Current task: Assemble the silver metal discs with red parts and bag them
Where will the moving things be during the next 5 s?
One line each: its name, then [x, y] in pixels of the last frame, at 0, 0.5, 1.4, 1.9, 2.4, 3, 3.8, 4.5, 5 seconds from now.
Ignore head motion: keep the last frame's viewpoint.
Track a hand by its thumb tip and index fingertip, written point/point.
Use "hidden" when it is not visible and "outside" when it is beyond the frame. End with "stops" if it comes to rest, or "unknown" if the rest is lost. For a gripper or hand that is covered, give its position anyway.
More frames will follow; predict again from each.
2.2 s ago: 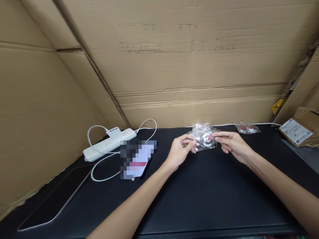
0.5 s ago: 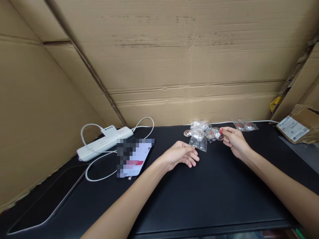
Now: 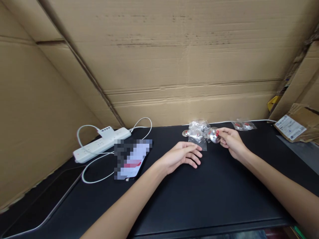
silver metal disc: [214, 135] [202, 150] [200, 151] [201, 161] [198, 162] stops
silver metal disc: [215, 134] [203, 145] [210, 141] [210, 142] [206, 147] [203, 142] [201, 144] [201, 145] [201, 149]
small red part: hidden hidden [200, 151] [200, 162] stops
small red part: [218, 133] [205, 144] [213, 141] [213, 142] [209, 148] [205, 146] [202, 144] [204, 142] [210, 139]
left hand: [201, 146]/[202, 150] [207, 147]/[205, 149] [204, 149]/[203, 152] [200, 157]/[203, 157] [197, 148]/[198, 152] [200, 145]/[203, 145] [204, 144]/[206, 138] [203, 146]/[203, 141] [202, 148]/[202, 144]
right hand: [215, 131]/[216, 133] [206, 138]/[208, 142] [209, 136]/[209, 139] [208, 137]/[210, 140] [204, 141]/[206, 144] [207, 138]/[203, 144] [203, 146]/[204, 146] [207, 140]/[209, 140] [210, 140]/[211, 143]

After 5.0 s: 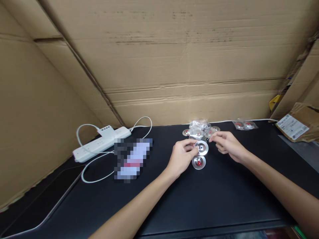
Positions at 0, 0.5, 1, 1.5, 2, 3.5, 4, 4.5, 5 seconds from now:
silver metal disc: [199, 162] [199, 162] [199, 162] [199, 162] [199, 162] [201, 154] [199, 155] [201, 158] [201, 159]
silver metal disc: [201, 148] [215, 155] stops
small red part: [199, 163] [199, 163] [199, 163] [199, 163] [200, 163] [202, 150] [209, 143] [213, 137] [211, 143]
small red part: [210, 138] [226, 146] hidden hidden hidden hidden hidden hidden hidden
left hand: [203, 148]/[203, 144] [200, 142]/[200, 142] [198, 141]/[198, 143] [196, 145]/[199, 146] [198, 158]/[199, 159] [199, 152]/[199, 152] [199, 151]/[199, 155] [199, 153]/[201, 156] [199, 152]/[199, 153]
right hand: [211, 140]/[212, 142] [215, 152]/[220, 156] [219, 152]/[227, 157] [218, 149]/[228, 154] [209, 152]/[209, 155] [205, 153]/[203, 150] [210, 145]/[215, 150] [214, 135]/[222, 144] [211, 143]/[215, 147]

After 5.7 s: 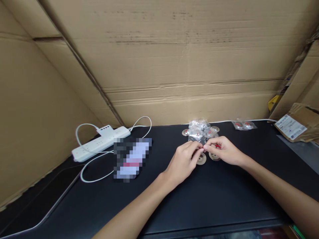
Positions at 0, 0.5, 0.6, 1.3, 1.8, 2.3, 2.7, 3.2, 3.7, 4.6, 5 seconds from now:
silver metal disc: [200, 159] [200, 159] [200, 159] [200, 158] [198, 154] [198, 153] [199, 154] [199, 154] [199, 153] [199, 148] [199, 149]
small red part: [204, 147] [203, 148] [203, 147] [206, 153] [204, 149] [203, 153] [204, 152] [200, 152] [201, 151] [202, 149] [200, 147]
left hand: [202, 149]/[204, 151] [204, 149]/[207, 150] [204, 148]/[207, 148] [198, 157]/[197, 153] [198, 152]/[196, 153] [200, 149]/[197, 150] [203, 150]/[200, 151] [201, 148]/[200, 152] [201, 147]/[199, 152] [198, 142]/[197, 147] [199, 142]/[198, 147]
right hand: [203, 148]/[205, 154] [204, 148]/[206, 151] [204, 146]/[206, 150] [209, 153]/[211, 156] [205, 150]/[206, 153] [204, 153]/[201, 155] [203, 154]/[202, 156] [203, 154]/[204, 158] [203, 153]/[201, 156] [203, 151]/[201, 151] [204, 149]/[201, 150]

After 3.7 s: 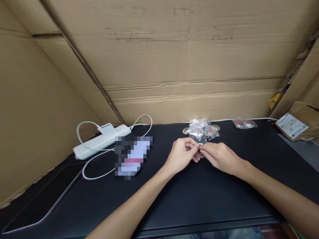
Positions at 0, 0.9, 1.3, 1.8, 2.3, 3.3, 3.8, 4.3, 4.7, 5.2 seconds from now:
silver metal disc: [200, 151] [200, 146] [200, 147] [200, 146] [202, 147] [207, 140] [207, 140] [206, 140] [205, 143] [201, 153]
small red part: [201, 149] [202, 147] [200, 145] [200, 146] [202, 146] [206, 140] [206, 140] [206, 140] [205, 141] [201, 154]
right hand: [203, 151]/[201, 154] [203, 150]/[202, 149] [205, 147]/[201, 148] [204, 147]/[201, 148] [203, 146]/[204, 141] [206, 138]/[215, 146] [206, 138]/[218, 145] [207, 138]/[213, 146] [207, 140]/[209, 148] [216, 149]/[218, 150]

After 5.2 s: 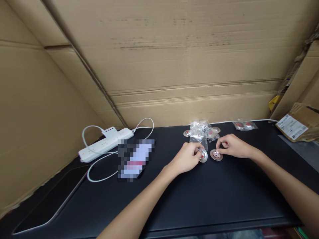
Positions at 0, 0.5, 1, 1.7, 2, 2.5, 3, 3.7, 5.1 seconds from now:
silver metal disc: [216, 155] [216, 156] [209, 146] [204, 144] [204, 144] [203, 143] [204, 143] [204, 142] [205, 141]
small red part: [223, 144] [226, 144] [222, 140] [217, 134] [213, 138] [209, 142] stops
left hand: [200, 153]/[205, 153] [203, 151]/[201, 156] [209, 148]/[208, 155] [204, 145]/[203, 152] [204, 144]/[203, 152] [204, 142]/[206, 152] [206, 144]/[208, 151] [207, 146]/[211, 146] [208, 144]/[211, 142]
right hand: [217, 151]/[219, 152] [217, 152]/[220, 153] [217, 137]/[217, 139] [216, 132]/[216, 135] [214, 137]/[215, 139] [208, 143]/[207, 144] [210, 144]/[207, 146] [209, 144]/[207, 146] [210, 144]/[204, 142]

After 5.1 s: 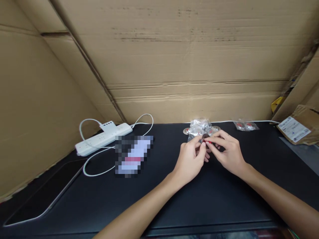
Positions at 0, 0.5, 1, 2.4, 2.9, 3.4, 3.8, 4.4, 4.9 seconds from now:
silver metal disc: hidden hidden hidden [200, 155] [200, 146] [202, 148] [202, 148] [205, 148] [199, 138]
silver metal disc: [205, 139] [204, 140] [204, 140] [212, 140] [211, 143] [208, 141] [207, 142] [206, 140] [201, 137]
small red part: hidden hidden hidden [199, 157] [199, 146] [202, 147] [203, 147] [204, 148] hidden
small red part: [208, 142] [206, 141] [206, 142] [213, 140] [211, 143] [209, 140] [209, 142] [210, 136] [203, 136]
left hand: [208, 143]/[211, 141] [210, 142]/[211, 142] [210, 142]/[211, 142] [198, 152]/[199, 151] [197, 147]/[197, 145] [201, 148]/[204, 144] [202, 147]/[204, 144] [203, 147]/[205, 149] [200, 142]/[204, 145]
right hand: [210, 143]/[203, 141] [210, 142]/[204, 139] [211, 142]/[205, 141] [213, 139]/[211, 138] [212, 140]/[210, 142] [212, 140]/[208, 140] [212, 141]/[209, 143] [212, 142]/[206, 141] [208, 149]/[201, 144]

